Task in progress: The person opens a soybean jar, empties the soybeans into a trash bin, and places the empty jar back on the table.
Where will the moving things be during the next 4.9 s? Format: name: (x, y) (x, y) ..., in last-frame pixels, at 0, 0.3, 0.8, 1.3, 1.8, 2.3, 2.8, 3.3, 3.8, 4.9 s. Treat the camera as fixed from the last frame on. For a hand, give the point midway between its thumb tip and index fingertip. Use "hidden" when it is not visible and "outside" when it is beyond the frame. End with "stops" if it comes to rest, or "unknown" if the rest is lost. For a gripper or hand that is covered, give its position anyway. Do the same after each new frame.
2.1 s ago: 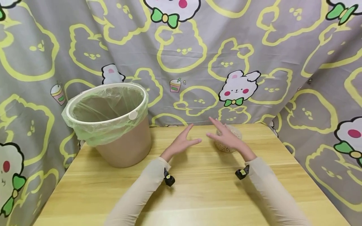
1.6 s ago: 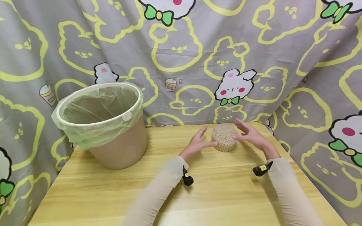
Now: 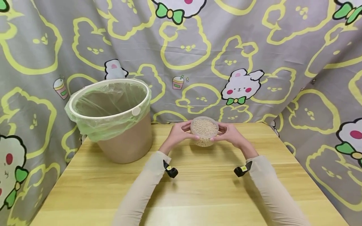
clear round plastic soybean jar: (204, 133) (194, 136) (187, 141) (185, 143) (185, 143) (184, 143) stops
translucent round jar lid: (204, 127) (194, 131) (187, 136) (185, 138) (185, 138) (184, 138) stops
left hand: (197, 129) (187, 133) (180, 138) (178, 140) (178, 141) (182, 139) stops
right hand: (212, 131) (200, 135) (194, 139) (192, 141) (191, 142) (184, 137) (182, 139) (183, 138) (180, 137) (178, 138)

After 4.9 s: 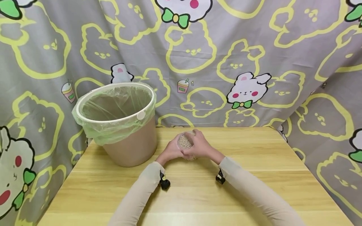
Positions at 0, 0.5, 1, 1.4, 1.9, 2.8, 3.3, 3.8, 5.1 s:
clear round plastic soybean jar: (187, 146) (187, 146) (188, 146) (188, 146) (188, 146) (190, 147) (191, 146) (191, 146) (198, 136)
translucent round jar lid: (187, 141) (187, 141) (188, 141) (188, 141) (189, 140) (210, 137) (216, 145) (216, 150) hidden
left hand: (189, 144) (189, 145) (189, 145) (189, 145) (189, 144) (189, 146) (189, 145) (189, 146) (197, 135)
right hand: (183, 142) (185, 143) (188, 142) (189, 143) (187, 141) (210, 136) (216, 146) (217, 152) (201, 136)

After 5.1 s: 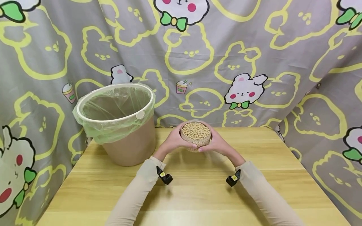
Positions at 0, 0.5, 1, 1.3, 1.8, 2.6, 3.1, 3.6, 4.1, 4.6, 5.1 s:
clear round plastic soybean jar: (196, 136) (196, 129) (196, 120) (196, 113) (192, 97) (171, 80) (161, 78) (154, 80) (153, 80) (151, 79) (150, 79)
left hand: (195, 134) (194, 127) (170, 102) (150, 102) (141, 109) stops
right hand: (199, 136) (198, 129) (198, 118) (198, 111) (194, 95) (171, 77) (162, 78) (157, 80) (156, 79) (155, 79) (153, 77)

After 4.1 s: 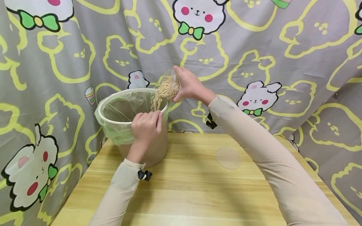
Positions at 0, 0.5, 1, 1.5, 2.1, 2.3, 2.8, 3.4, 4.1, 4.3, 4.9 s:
clear round plastic soybean jar: (170, 85) (168, 84) (167, 84) (165, 83) (162, 82) (161, 83) (158, 86) (154, 91) (154, 89) (154, 89) (190, 97)
right hand: (173, 84) (172, 84) (170, 82) (168, 83) (164, 81) (163, 81) (159, 78) (152, 85) (152, 84) (153, 84) (192, 99)

